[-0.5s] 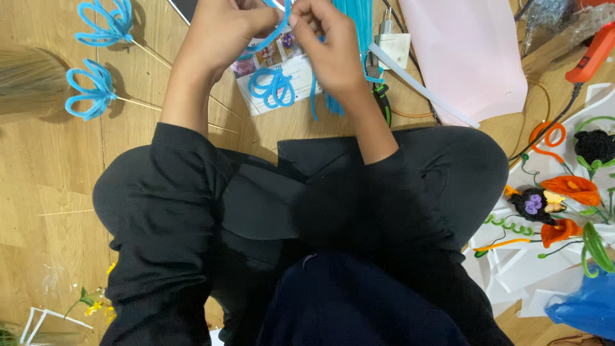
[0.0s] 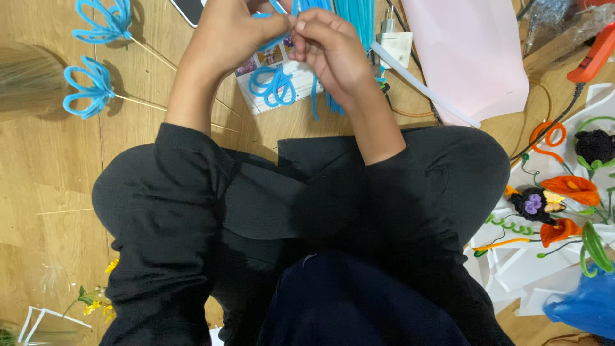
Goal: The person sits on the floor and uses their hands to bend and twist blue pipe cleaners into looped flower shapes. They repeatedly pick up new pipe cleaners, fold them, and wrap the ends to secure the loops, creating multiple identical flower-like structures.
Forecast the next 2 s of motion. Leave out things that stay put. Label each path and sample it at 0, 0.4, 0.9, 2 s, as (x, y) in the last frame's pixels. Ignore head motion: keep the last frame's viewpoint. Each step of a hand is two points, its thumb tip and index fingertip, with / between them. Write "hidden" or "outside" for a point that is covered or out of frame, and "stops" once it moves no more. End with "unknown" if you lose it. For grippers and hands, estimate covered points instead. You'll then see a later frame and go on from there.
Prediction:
blue pipe cleaner bent into loops: (290, 14) (280, 23) (283, 26) (278, 32)
left hand: (288, 21)/(283, 11) (285, 10)/(249, 12) stops
right hand: (295, 26)/(296, 31) (297, 19)/(294, 10) (301, 12)/(301, 26) (302, 22)/(300, 38)

